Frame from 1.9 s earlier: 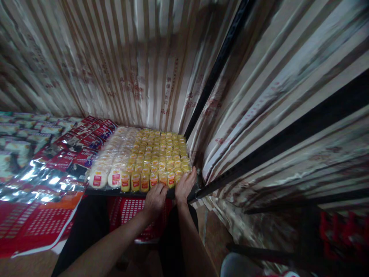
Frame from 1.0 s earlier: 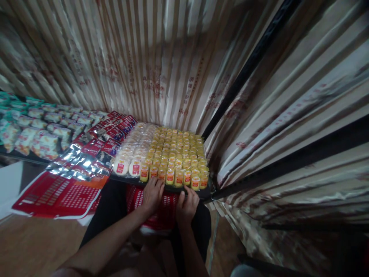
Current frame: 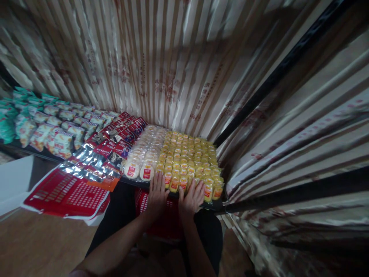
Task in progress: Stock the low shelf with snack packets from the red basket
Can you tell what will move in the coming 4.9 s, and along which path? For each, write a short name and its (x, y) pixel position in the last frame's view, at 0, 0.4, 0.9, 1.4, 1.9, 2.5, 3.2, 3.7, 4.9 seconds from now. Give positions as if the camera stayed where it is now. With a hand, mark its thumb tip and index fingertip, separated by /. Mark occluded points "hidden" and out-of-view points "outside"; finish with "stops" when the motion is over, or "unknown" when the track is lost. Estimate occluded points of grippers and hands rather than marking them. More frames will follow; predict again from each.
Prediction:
left hand: (166, 190)/(163, 177) (166, 193)/(167, 181) (165, 197)/(169, 184) (168, 205)/(172, 193) (167, 207)/(172, 193) (120, 187)/(123, 173) (93, 174)/(96, 165) (85, 168)/(89, 160) (109, 160)/(113, 153)
right hand: (180, 188)/(194, 180) (195, 198)/(208, 191) (200, 202)/(211, 193) (201, 201)/(212, 192) (191, 203)/(202, 192) (164, 209)/(176, 192) (120, 183)/(127, 176) (114, 174)/(122, 171) (108, 167)/(115, 162)

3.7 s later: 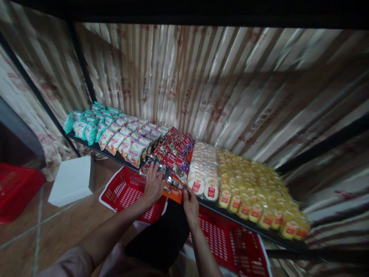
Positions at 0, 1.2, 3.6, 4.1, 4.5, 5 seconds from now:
left hand: (162, 180)/(164, 172) (178, 175)/(179, 168) (171, 161)/(170, 155) (160, 155)/(163, 147) (162, 152)/(161, 147) (167, 160)/(163, 146)
right hand: (185, 190)/(185, 187) (178, 182)/(180, 176) unknown

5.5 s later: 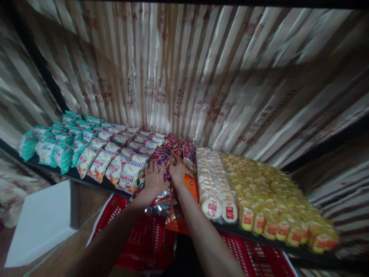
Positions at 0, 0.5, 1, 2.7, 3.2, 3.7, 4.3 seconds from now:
right hand: (171, 161)/(173, 156) (167, 168)/(167, 163) (185, 170)/(184, 169) unknown

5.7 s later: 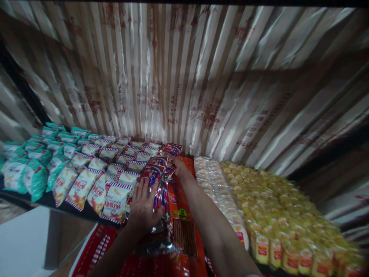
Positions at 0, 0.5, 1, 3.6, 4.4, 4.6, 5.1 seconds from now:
left hand: (157, 204)/(156, 182) (153, 205)/(154, 182) (153, 204)/(153, 182) (156, 204)/(154, 182) (154, 195)/(151, 180) (153, 194)/(151, 179) (148, 194)/(148, 182)

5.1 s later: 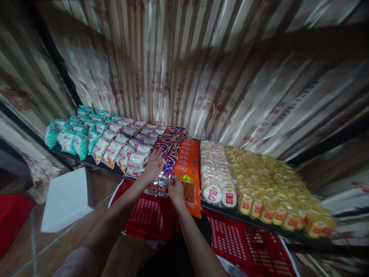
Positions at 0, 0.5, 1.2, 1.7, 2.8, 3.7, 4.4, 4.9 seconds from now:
left hand: (163, 160)/(163, 153) (164, 161)/(163, 154) (151, 158)/(154, 153) (145, 190)/(148, 195) (147, 184)/(150, 183) (160, 180)/(156, 165) stops
right hand: (168, 179)/(168, 181) (168, 174)/(171, 173) (159, 162)/(159, 154) (160, 162)/(160, 155) (157, 162)/(159, 155) (171, 176)/(174, 172) (170, 170)/(170, 169) (170, 170)/(171, 170)

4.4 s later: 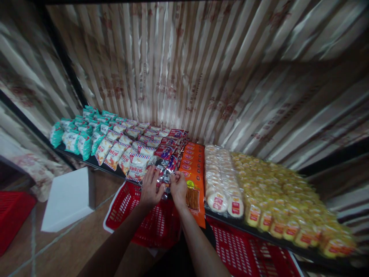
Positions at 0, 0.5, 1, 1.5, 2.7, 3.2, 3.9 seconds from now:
left hand: (161, 184)/(159, 170) (162, 185)/(158, 170) (161, 185)/(157, 170) (159, 184)/(158, 170) (162, 185)/(162, 172) (172, 214)/(179, 204) (170, 232)/(176, 217)
right hand: (174, 175)/(174, 174) (173, 176)/(174, 175) (172, 176)/(174, 174) (173, 177)/(175, 174) (175, 183)/(176, 176) (180, 195)/(177, 188) (197, 224)/(197, 214)

